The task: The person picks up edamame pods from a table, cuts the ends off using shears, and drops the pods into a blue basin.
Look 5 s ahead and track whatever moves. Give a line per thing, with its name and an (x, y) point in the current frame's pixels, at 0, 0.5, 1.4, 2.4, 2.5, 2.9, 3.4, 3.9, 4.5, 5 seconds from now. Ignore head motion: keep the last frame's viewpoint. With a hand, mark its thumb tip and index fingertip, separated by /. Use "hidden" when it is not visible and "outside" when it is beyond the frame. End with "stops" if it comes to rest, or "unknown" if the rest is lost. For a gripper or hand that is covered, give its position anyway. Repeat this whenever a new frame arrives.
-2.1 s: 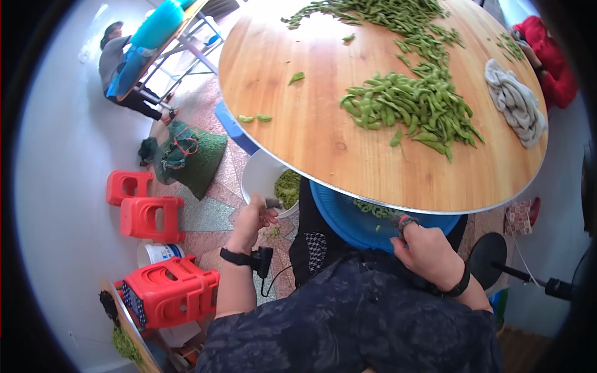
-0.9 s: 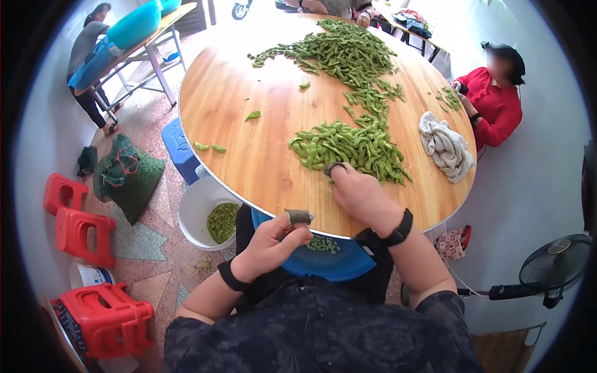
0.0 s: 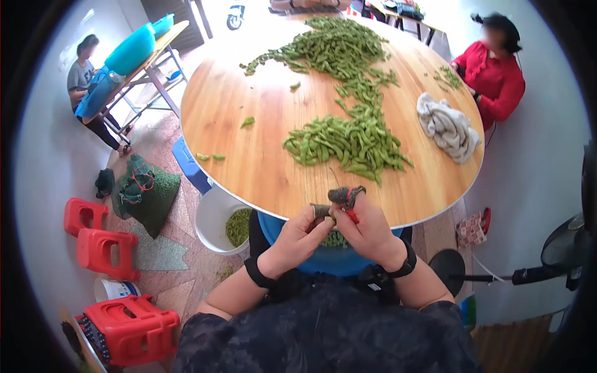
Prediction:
small red-handled cutting tool: (351, 214) (356, 255) (344, 273) (344, 266) hidden hidden hidden hidden (359, 270) (345, 277)
short green edamame pod: (329, 217) (327, 233) (320, 248) (317, 247) (315, 248) (226, 220) hidden hidden hidden hidden
green edamame pod: (365, 173) (365, 173) (365, 173) (365, 173) (365, 173) (365, 173) (365, 173) (339, 236) (333, 243) (319, 256)
left hand: (329, 225)/(335, 213) (328, 242)/(325, 249) (314, 252)/(314, 262) (316, 248)/(310, 261) (314, 246)/(308, 259) (223, 225)/(219, 221) (296, 243)/(304, 239) (337, 239)/(340, 256) (332, 253)/(328, 263) (313, 262)/(306, 277)
right hand: (339, 213)/(336, 196) (345, 237)/(341, 235) (324, 250)/(321, 251) (323, 249)/(322, 243) (327, 242)/(326, 236) (358, 246)/(365, 241) (378, 181)/(379, 171) (353, 240)/(352, 232) (348, 249)/(342, 247) (325, 259)/(317, 257)

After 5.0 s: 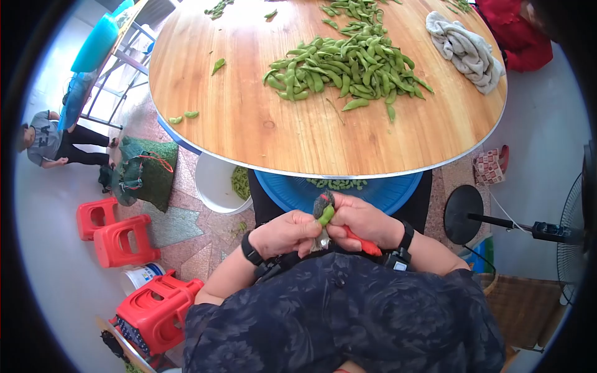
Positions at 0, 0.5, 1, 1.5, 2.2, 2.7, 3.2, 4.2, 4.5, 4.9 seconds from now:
small red-handled cutting tool: (360, 241) (354, 235) (358, 228) (363, 221) hidden hidden (366, 224) (383, 154) (381, 179) (366, 186)
green edamame pod: (326, 215) (325, 200) (329, 220) (334, 226) (330, 218) (332, 221) (306, 200) hidden hidden hidden
green edamame pod: (391, 111) (391, 111) (391, 111) (391, 111) (391, 111) (391, 111) (391, 111) (354, 160) (343, 175) (337, 181)
left hand: (319, 223)/(313, 243) (314, 201)/(311, 217) (324, 215)/(311, 225) (327, 224)/(319, 237) (327, 221)/(322, 226) (330, 218)/(338, 223) (295, 201)/(300, 213) (347, 181)/(345, 169) (340, 186)/(344, 186) (336, 194)/(328, 200)
right hand: (333, 219)/(322, 218) (330, 208)/(324, 208) (332, 205)/(341, 199) (341, 220)/(343, 221) (338, 219)/(339, 216) (336, 218)/(340, 214) (339, 205)/(342, 210) (363, 160)/(361, 145) (364, 159)/(356, 154) (358, 190)/(362, 180)

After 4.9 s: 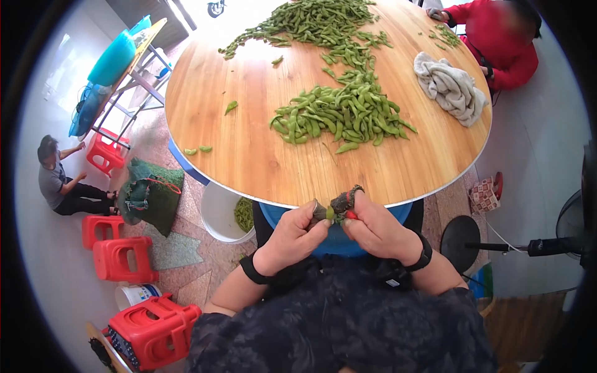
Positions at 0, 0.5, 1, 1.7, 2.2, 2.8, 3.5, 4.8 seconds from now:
small red-handled cutting tool: (353, 216) (344, 230) (352, 257) (356, 249) hidden hidden (359, 232) (352, 267)
green edamame pod: (330, 214) (325, 227) (325, 232) hidden hidden hidden hidden hidden
green edamame pod: (347, 147) (347, 147) (347, 147) (347, 147) hidden hidden (324, 204) (320, 239)
left hand: (328, 223)/(321, 228) (325, 237)/(314, 238) (320, 236)/(320, 241) (247, 219)/(248, 219) (276, 232)/(283, 229) (330, 200)/(332, 218) (318, 216)/(321, 228) (319, 250)/(307, 251)
right hand: (346, 220)/(350, 212) (342, 235)/(344, 224) (328, 235)/(326, 236) (338, 250)/(345, 244) (350, 153)/(348, 142) (342, 217)/(342, 206) (341, 206)/(336, 206) (328, 237)/(324, 237)

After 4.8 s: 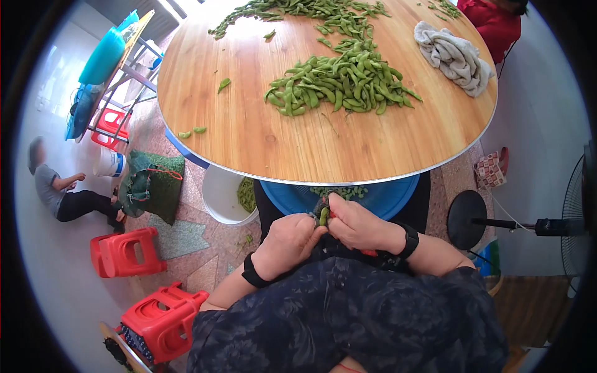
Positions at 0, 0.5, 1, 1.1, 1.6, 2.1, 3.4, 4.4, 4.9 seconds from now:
small red-handled cutting tool: (359, 244) (358, 234) (353, 234) (357, 229) (353, 225) hidden hidden (355, 231) (356, 232)
green edamame pod: (324, 215) (330, 204) (331, 198) (330, 196) (327, 199) (244, 187) hidden hidden hidden
green edamame pod: hidden hidden hidden hidden hidden hidden (341, 155) (325, 209) (327, 201)
left hand: (324, 227)/(310, 229) (327, 213)/(316, 222) (323, 196)/(322, 209) (321, 193)/(325, 211) (323, 197)/(320, 216) (254, 196)/(251, 196) (307, 172)/(326, 193) (320, 220)/(308, 226) (324, 207)/(324, 218)
right hand: (332, 213)/(329, 213) (338, 210)/(336, 214) (336, 205)/(334, 205) (336, 203)/(335, 207) (330, 201)/(329, 203) (346, 225)/(350, 214) (366, 155)/(359, 142) (338, 213)/(334, 213) (335, 207)/(329, 205)

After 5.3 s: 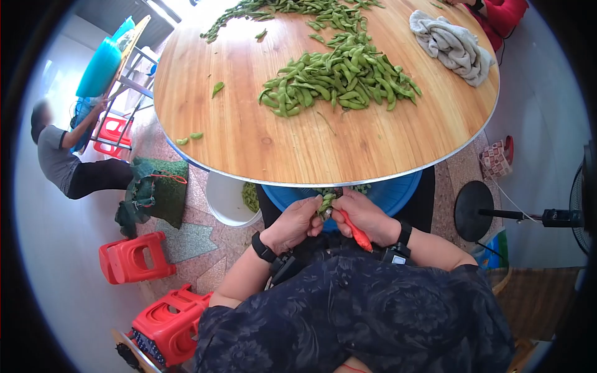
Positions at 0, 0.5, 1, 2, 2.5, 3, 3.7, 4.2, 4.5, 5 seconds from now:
small red-handled cutting tool: (355, 231) (344, 201) (365, 221) (388, 165) (400, 130) (386, 166) (361, 190) (354, 204) (372, 199) (365, 232)
green edamame pod: (326, 203) (329, 206) (332, 200) (219, 187) hidden hidden hidden hidden hidden hidden
green edamame pod: hidden hidden hidden hidden hidden (344, 135) (325, 158) (319, 172) (320, 181) (326, 211)
left hand: (320, 196)/(325, 210) (333, 212)/(327, 221) (328, 202)/(336, 200) (214, 214)/(204, 202) (282, 218)/(287, 200) (338, 147)/(339, 154) (274, 201)/(250, 166) (330, 184)/(344, 178) (316, 195)/(323, 204) (325, 227)/(311, 230)
right hand: (334, 202)/(332, 203) (335, 204)/(335, 193) (335, 203)/(337, 203) (366, 115)/(369, 105) (378, 104)/(377, 95) (352, 138)/(350, 122) (333, 156)/(331, 131) (336, 171)/(337, 144) (355, 172)/(341, 166) (341, 211)/(338, 217)

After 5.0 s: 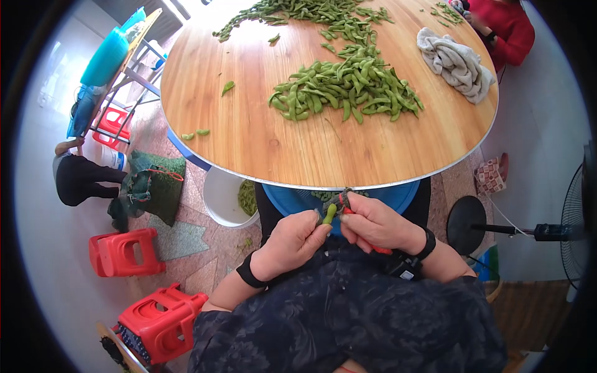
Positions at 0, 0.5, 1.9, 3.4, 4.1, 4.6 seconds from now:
small red-handled cutting tool: (367, 235) (355, 237) hidden (376, 183) (357, 241) (355, 241)
green edamame pod: (329, 214) (325, 209) (306, 203) hidden hidden hidden
green edamame pod: hidden hidden hidden (341, 170) (323, 216) (325, 218)
left hand: (327, 229)/(313, 231) (313, 210)/(316, 225) (297, 202)/(294, 214) (343, 181)/(353, 182) (320, 226)/(315, 231) (324, 229)/(311, 230)
right hand: (345, 214)/(341, 219) (332, 215)/(326, 216) (352, 189)/(352, 179) (350, 171)/(343, 150) (340, 220)/(337, 225) (337, 222)/(335, 224)

